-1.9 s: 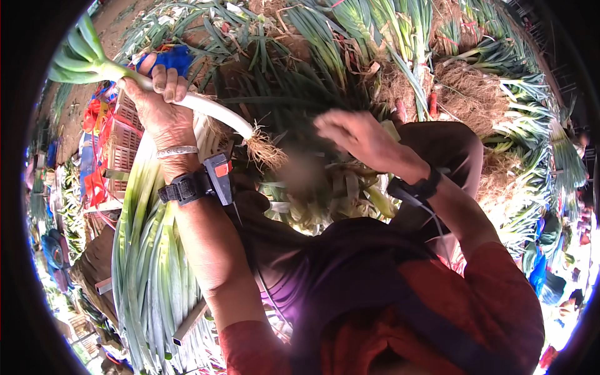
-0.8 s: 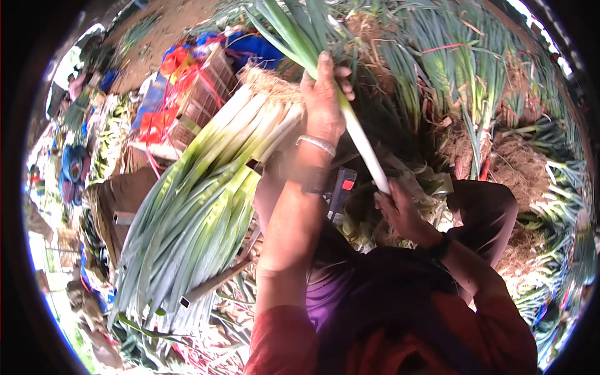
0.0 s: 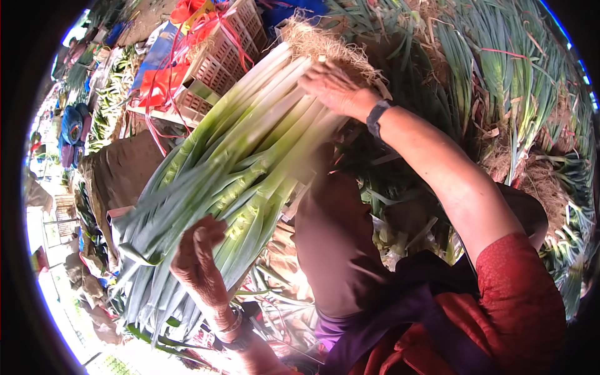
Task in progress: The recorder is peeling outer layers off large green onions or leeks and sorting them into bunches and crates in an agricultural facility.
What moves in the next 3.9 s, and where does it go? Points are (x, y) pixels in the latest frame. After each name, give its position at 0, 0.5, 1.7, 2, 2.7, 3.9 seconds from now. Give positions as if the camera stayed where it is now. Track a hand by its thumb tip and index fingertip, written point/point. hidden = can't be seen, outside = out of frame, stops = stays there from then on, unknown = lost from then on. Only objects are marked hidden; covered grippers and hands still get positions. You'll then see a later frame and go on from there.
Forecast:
large peeled leek with long white stalk: (238, 150) (244, 138) (235, 141) (231, 140) (239, 132) (244, 127)
left hand: (197, 226)/(208, 214) (226, 172)/(217, 148) (166, 205)/(160, 193) (148, 230)/(141, 221) (216, 178)/(209, 146) (242, 156)/(238, 147)
right hand: (317, 87)/(305, 82) (316, 83)/(309, 79) (300, 102)/(298, 99) (294, 109)/(292, 105) (319, 59)/(318, 58) (314, 105)/(310, 97)

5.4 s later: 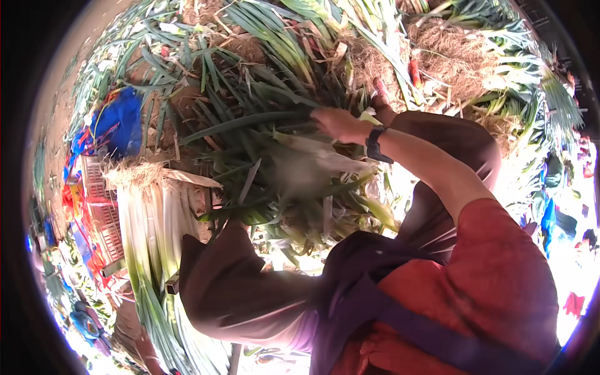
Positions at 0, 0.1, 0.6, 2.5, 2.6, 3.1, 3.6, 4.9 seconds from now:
thin green onion: hidden hidden hidden (187, 103) (201, 92) (152, 159) (136, 174) (161, 144)
left hand: (134, 309)/(130, 305) (126, 305)/(123, 300) (221, 163)/(231, 160) (276, 180)/(268, 169) (260, 165)/(254, 156) (146, 183)/(151, 169) (134, 186)/(145, 179) (145, 164)/(191, 134)
right hand: (319, 124)/(315, 118) (319, 104)/(319, 105) (316, 79)/(318, 78) (203, 117)/(203, 121) (223, 127)/(225, 125) (254, 182)/(244, 172) (263, 190)/(247, 171) (261, 210)/(242, 200)

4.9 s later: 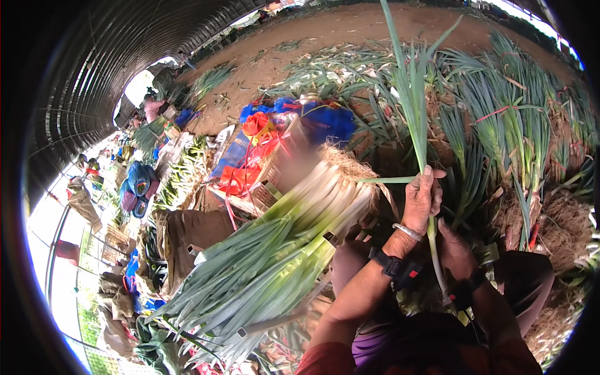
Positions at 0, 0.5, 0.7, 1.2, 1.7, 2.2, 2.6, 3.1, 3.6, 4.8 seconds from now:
thin green onion: (423, 169) (384, 147) (358, 172) (394, 173) (380, 188) (364, 185) (331, 173) (362, 183) (344, 182) (376, 159)
left hand: (425, 168)/(442, 177) (367, 146)/(406, 146) (327, 159)/(372, 149) (354, 147)/(405, 137) (299, 149)/(355, 135) (287, 152)/(338, 139) (296, 147)/(317, 138) (311, 149)/(325, 139) (324, 163)/(334, 165) (360, 149)/(365, 139)
right hand: (433, 238)/(423, 228) (459, 238)/(456, 234) (453, 254)/(453, 247) (427, 235)/(423, 226) (450, 264)/(431, 262) (435, 277)/(429, 268) (464, 257)/(465, 245) (453, 224)/(456, 211) (444, 233)/(446, 222) (459, 227)/(461, 201)

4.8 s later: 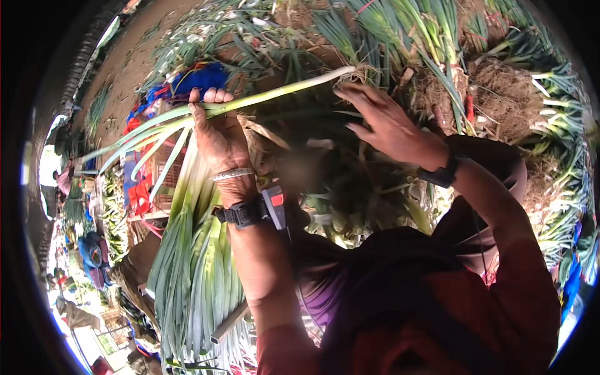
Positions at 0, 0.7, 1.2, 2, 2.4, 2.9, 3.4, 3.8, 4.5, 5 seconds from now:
thin green onion: (216, 109) (260, 114) (333, 84) hidden hidden hidden hidden hidden hidden hidden
thick leek with broad blue-green leaves: (361, 58) (361, 58) (361, 58) (361, 58) (361, 58) (366, 83) (346, 78) (320, 71) (269, 96) (276, 103)
left hand: (189, 111)/(195, 96) (220, 103)/(223, 99) (310, 63)/(317, 67) (341, 92)/(339, 96) (307, 96)/(311, 97) (315, 114)/(317, 109) (315, 99)/(317, 103) (300, 89)/(307, 94) (258, 88)/(281, 82) (252, 88)/(274, 73)
right hand: (356, 133)/(341, 103) (376, 154)/(374, 148) (391, 179)/(387, 178) (552, 131)/(550, 129) (387, 98)/(385, 97) (359, 145)/(356, 128) (341, 169)/(343, 164) (344, 172)/(350, 156) (339, 119)/(342, 118) (387, 24)/(391, 16)

